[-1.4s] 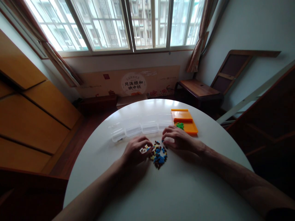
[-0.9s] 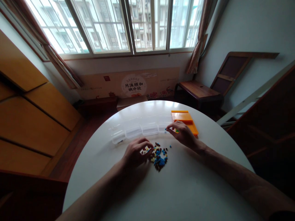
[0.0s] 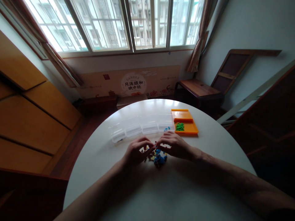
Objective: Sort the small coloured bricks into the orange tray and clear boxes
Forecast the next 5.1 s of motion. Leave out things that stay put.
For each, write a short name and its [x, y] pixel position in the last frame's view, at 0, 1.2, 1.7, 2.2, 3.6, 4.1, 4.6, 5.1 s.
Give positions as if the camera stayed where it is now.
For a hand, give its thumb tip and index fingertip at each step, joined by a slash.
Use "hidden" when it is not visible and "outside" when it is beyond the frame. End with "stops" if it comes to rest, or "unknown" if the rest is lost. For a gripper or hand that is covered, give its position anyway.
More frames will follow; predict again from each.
small blue brick: hidden hidden hidden hidden [159, 155] [159, 145] [164, 129] [166, 130]
left hand: [154, 149]/[154, 148] [154, 149]/[155, 148] [155, 151]/[156, 150] [162, 167]/[164, 159] [158, 155]/[159, 155] [157, 147]/[156, 148] [154, 147]/[154, 148] [155, 159]/[155, 156]
right hand: [157, 148]/[158, 148] [172, 144]/[173, 147] [173, 123]/[172, 125] [168, 132]/[166, 133] [164, 142]/[163, 142] [162, 150]/[160, 147] [167, 131]/[166, 132] [169, 129]/[169, 127]

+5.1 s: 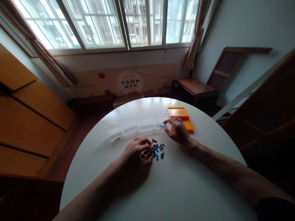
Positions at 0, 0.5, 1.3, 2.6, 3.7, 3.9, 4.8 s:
small blue brick: hidden hidden hidden [158, 153] [154, 142] [158, 133] hidden
left hand: [151, 156]/[151, 154] [153, 151]/[151, 151] [152, 150]/[151, 149] [157, 156]/[160, 156] [154, 143]/[154, 144] [153, 145]/[153, 146] [154, 154]/[152, 153]
right hand: [165, 126]/[164, 125] [160, 140]/[157, 141] [160, 133]/[161, 135] [163, 129]/[162, 129] [156, 145]/[156, 144] [159, 135]/[159, 135] [159, 150]/[156, 149]

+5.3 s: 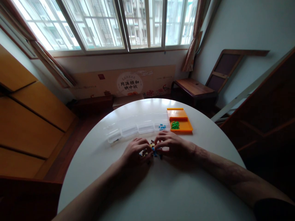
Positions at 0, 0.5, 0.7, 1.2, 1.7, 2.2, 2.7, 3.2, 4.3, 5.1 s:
small blue brick: hidden hidden [156, 148] [155, 147] [160, 128] hidden hidden hidden hidden hidden
left hand: [151, 152]/[151, 153] [148, 145]/[148, 147] [148, 145]/[148, 146] [147, 145]/[148, 146] [146, 143]/[146, 145] [147, 141]/[146, 143] [151, 144]/[151, 146] [149, 148]/[148, 148] [148, 155]/[147, 151] [144, 150]/[145, 149]
right hand: [157, 151]/[156, 152] [157, 152]/[157, 151] [157, 151]/[156, 151] [156, 149]/[156, 151] [161, 128]/[161, 130] [156, 140]/[155, 138] [154, 146]/[153, 146] [164, 124]/[164, 125] [159, 151]/[158, 149] [157, 151]/[157, 149]

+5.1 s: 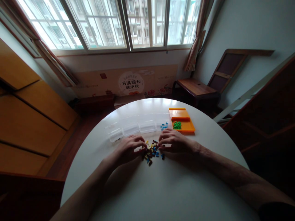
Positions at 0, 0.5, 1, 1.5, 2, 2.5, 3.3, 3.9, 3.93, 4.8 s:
small blue brick: [157, 147] [158, 146] [163, 125] hidden hidden hidden hidden hidden hidden hidden
small blue brick: hidden hidden hidden hidden hidden [162, 146] [161, 145] [158, 138] [159, 135] hidden
left hand: [146, 149]/[147, 149] [146, 147]/[146, 146] [145, 143]/[145, 143] [151, 146]/[150, 146] [151, 146]/[151, 145] [148, 144]/[147, 145] [148, 145]/[148, 146] [146, 145]/[146, 147] [146, 145]/[146, 147] [146, 158]/[145, 156]
right hand: [159, 151]/[159, 149] [159, 151]/[158, 150] [164, 125]/[164, 125] [156, 148]/[153, 143] [157, 142]/[156, 142] [164, 148]/[163, 147] [162, 149]/[162, 148] [160, 139]/[160, 139] [161, 136]/[161, 136] [158, 154]/[157, 153]

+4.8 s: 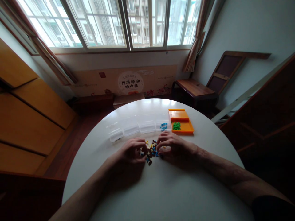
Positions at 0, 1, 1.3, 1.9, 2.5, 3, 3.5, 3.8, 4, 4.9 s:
small blue brick: [157, 153] [162, 127] hidden hidden hidden hidden hidden hidden hidden hidden
small blue brick: hidden hidden hidden hidden hidden hidden hidden hidden [156, 149] [159, 135]
left hand: [147, 157]/[146, 155] [150, 161]/[150, 160] [151, 159]/[151, 158] [154, 147]/[154, 148] [142, 154]/[143, 154] [144, 147]/[144, 149] [147, 144]/[147, 145] stops
right hand: [159, 153]/[157, 153] [165, 128]/[163, 127] [162, 133]/[160, 133] [157, 149]/[154, 149] [166, 126]/[167, 127] [157, 159]/[157, 152] [158, 151]/[156, 152] [158, 151]/[157, 152] [157, 151]/[156, 151] [161, 135]/[161, 136]

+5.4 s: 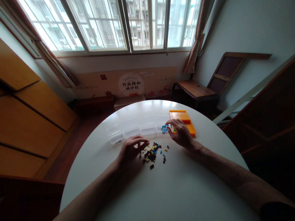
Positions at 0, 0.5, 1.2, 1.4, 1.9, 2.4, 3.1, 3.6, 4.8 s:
small blue brick: [149, 142] [156, 137] hidden hidden hidden hidden hidden hidden hidden
left hand: [149, 144]/[149, 145] [156, 138]/[155, 142] [151, 139]/[152, 141] [152, 141]/[152, 142] [154, 146]/[157, 144] [153, 146]/[155, 145] [154, 148]/[157, 143] [154, 147]/[155, 146] [152, 154]/[153, 149]
right hand: [168, 127]/[166, 126] [156, 143]/[157, 139] [169, 125]/[167, 125] [163, 136]/[162, 137] [160, 143]/[160, 145] [160, 139]/[160, 140] [163, 131]/[163, 132] [160, 143]/[157, 143] [169, 125]/[168, 127]

